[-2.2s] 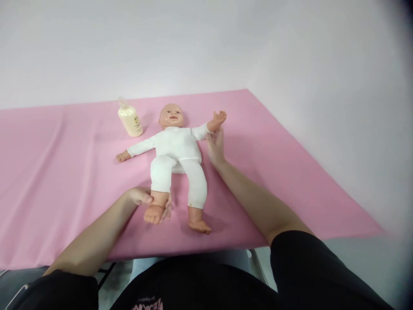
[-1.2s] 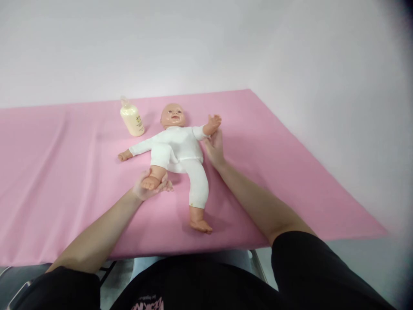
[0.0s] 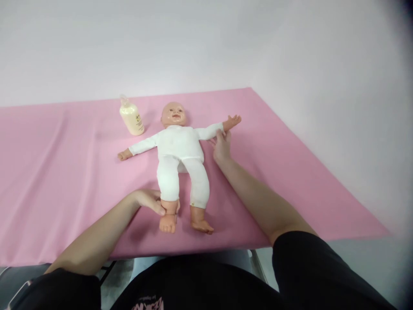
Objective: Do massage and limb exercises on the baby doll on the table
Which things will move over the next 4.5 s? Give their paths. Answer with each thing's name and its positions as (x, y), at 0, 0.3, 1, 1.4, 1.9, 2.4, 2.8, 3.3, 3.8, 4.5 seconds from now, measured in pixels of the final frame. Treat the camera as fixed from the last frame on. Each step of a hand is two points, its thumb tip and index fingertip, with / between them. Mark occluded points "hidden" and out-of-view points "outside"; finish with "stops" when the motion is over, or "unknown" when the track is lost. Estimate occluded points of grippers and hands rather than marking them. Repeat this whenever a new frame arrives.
left hand: (164, 214)/(175, 214) (168, 218)/(178, 217) (154, 157)/(164, 172) (159, 158)/(169, 172) (159, 193)/(173, 203) (167, 213)/(176, 211) (149, 175)/(160, 188) (154, 156)/(162, 172) (156, 179)/(166, 192) (164, 227)/(176, 222)
right hand: (218, 129)/(221, 126) (219, 131)/(221, 128) (192, 145)/(196, 134) (192, 149)/(185, 143) (201, 137)/(206, 126) (218, 131)/(219, 129) (211, 131)/(215, 126) (190, 149)/(186, 141) (196, 141)/(198, 130) (218, 131)/(220, 129)

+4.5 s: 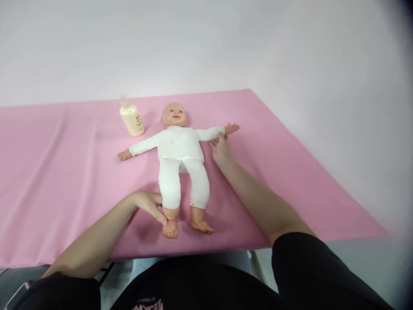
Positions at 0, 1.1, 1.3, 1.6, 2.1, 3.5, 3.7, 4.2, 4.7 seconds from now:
left hand: (163, 228)/(175, 223) (147, 179)/(158, 190) (149, 157)/(156, 174) (151, 158)/(160, 172) (157, 157)/(166, 173) (148, 156)/(156, 172) (150, 158)/(159, 170) (160, 163)/(167, 176) (156, 222)/(170, 212)
right hand: (218, 132)/(219, 130) (214, 131)/(218, 125) (201, 140)/(205, 128) (193, 147)/(191, 138) (191, 149)/(185, 143) (201, 139)/(204, 127) (194, 146)/(193, 136) (190, 148)/(187, 140) (216, 129)/(218, 125)

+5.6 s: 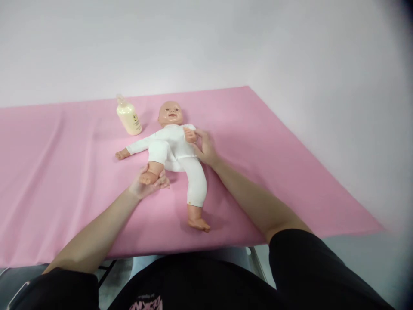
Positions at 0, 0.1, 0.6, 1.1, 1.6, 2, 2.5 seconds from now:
left hand: (148, 159)/(156, 176) (151, 156)/(158, 173) (152, 173)/(164, 186) (164, 216)/(173, 216) (147, 171)/(157, 185) (150, 155)/(159, 172) (156, 162)/(165, 178)
right hand: (192, 144)/(190, 132) (188, 147)/(185, 138) (192, 141)/(193, 130) (217, 127)/(216, 128) (204, 132)/(208, 124) (190, 145)/(188, 136) (189, 145)/(187, 137)

